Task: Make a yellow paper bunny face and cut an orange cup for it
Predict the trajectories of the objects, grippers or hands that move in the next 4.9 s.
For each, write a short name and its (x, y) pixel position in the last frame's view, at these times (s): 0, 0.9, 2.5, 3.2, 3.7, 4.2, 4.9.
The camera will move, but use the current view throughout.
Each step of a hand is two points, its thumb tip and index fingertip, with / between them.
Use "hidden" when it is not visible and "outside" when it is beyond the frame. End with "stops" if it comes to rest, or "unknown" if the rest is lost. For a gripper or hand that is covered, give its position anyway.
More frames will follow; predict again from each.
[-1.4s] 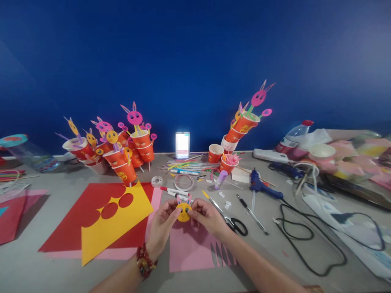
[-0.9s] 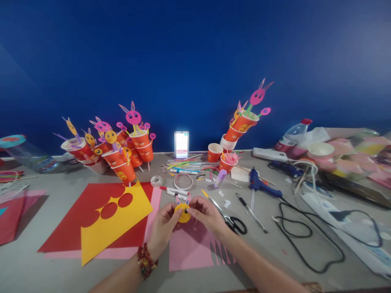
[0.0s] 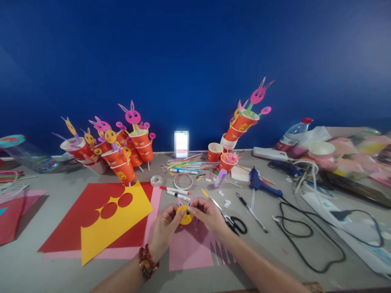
yellow paper bunny face: (184, 215) (185, 210) (185, 203) (186, 202) (168, 197) stops
left hand: (186, 211)/(183, 216) (186, 209)/(184, 206) (181, 206)/(178, 214) (180, 204)/(177, 211) (164, 197)/(160, 206) (160, 193)/(156, 204) (158, 180)/(159, 186)
right hand: (189, 207)/(190, 211) (189, 207)/(194, 210) (192, 201)/(196, 213) (194, 198)/(198, 209) stops

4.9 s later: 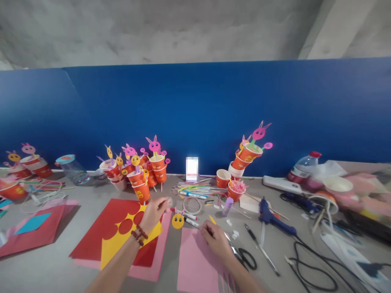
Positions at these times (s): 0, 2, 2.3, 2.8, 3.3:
left hand: (169, 202)/(170, 208) (194, 247)/(184, 258) stops

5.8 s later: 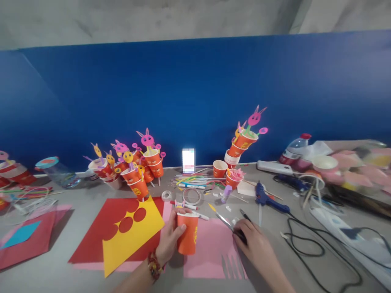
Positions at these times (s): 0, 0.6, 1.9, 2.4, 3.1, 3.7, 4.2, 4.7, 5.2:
orange paper cup: (188, 232) (200, 245) (218, 270) (207, 242) (196, 219) (196, 219) (195, 218) (195, 217) (191, 214)
black-handled scissors: (233, 230) (242, 225) (212, 227) (227, 210) (223, 228) (217, 237) (216, 234) (216, 234) (219, 242)
left hand: (183, 223)/(185, 215) (192, 237)/(197, 233) (214, 261)/(211, 271) (201, 230)/(198, 238) (190, 213)/(191, 218) (192, 216)/(193, 219) stops
right hand: (235, 232)/(234, 232) (242, 227)/(242, 225) (211, 221)/(201, 221) (228, 202)/(223, 203) (212, 220)/(209, 221) (204, 226)/(202, 233) (204, 225)/(202, 232) (204, 225)/(202, 231) (204, 228)/(198, 224)

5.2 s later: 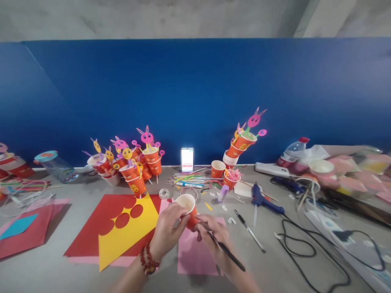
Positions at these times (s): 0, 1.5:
left hand: (189, 215)/(190, 217) (187, 220)/(190, 226)
right hand: (200, 225)/(194, 221) (197, 228)/(193, 232)

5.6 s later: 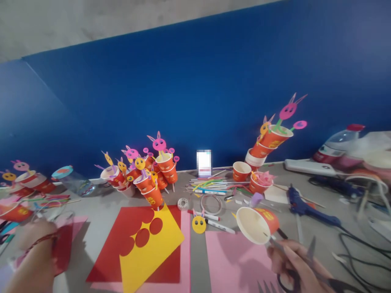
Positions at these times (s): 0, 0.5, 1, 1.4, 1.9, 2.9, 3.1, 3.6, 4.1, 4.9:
orange paper cup: (258, 224) (263, 228) (271, 240) (272, 242) (274, 245) (263, 244) (260, 243) (240, 250) (247, 253) (234, 239)
black-handled scissors: (304, 267) (314, 273) outside outside outside (316, 292) (311, 290) (293, 292) outside outside
white coiled cable: hidden hidden (141, 291) (128, 264) (97, 222) (120, 218) stops
right hand: (280, 245)/(276, 258) (289, 252)/(281, 261) (302, 270)/(290, 276) (304, 275)/(292, 282) (307, 276)/outside (288, 268)/(284, 289) (287, 270)/(284, 289) (265, 269)/(265, 286) (255, 280)/outside (244, 276)/(241, 283)

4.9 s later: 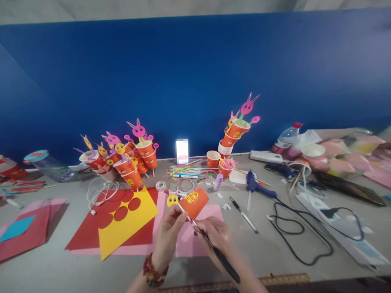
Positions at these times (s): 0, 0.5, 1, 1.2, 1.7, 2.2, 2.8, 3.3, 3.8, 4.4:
orange paper cup: (194, 204) (189, 200) (179, 199) (177, 200) (178, 201) (173, 202) (170, 203) (167, 207) (168, 223) (177, 235)
black-handled scissors: (211, 242) (210, 233) (207, 225) (205, 222) (199, 237) (204, 232) (204, 229) (199, 222) (206, 234) (207, 233)
left hand: (186, 213)/(185, 216) (184, 214)/(185, 210) (182, 216)/(181, 211) (182, 218)/(183, 213) (180, 215)/(177, 207) (181, 217)/(178, 211) (180, 220)/(177, 216) (177, 220)/(177, 224) (151, 202)/(166, 198) (179, 226)/(178, 222)
right hand: (197, 228)/(195, 233) (195, 220)/(193, 233) (193, 213)/(192, 226) (191, 213)/(192, 223) (188, 222)/(186, 229) (185, 218)/(185, 229) (184, 218)/(187, 228) (184, 213)/(184, 224) (190, 224)/(190, 241) (189, 224)/(196, 237)

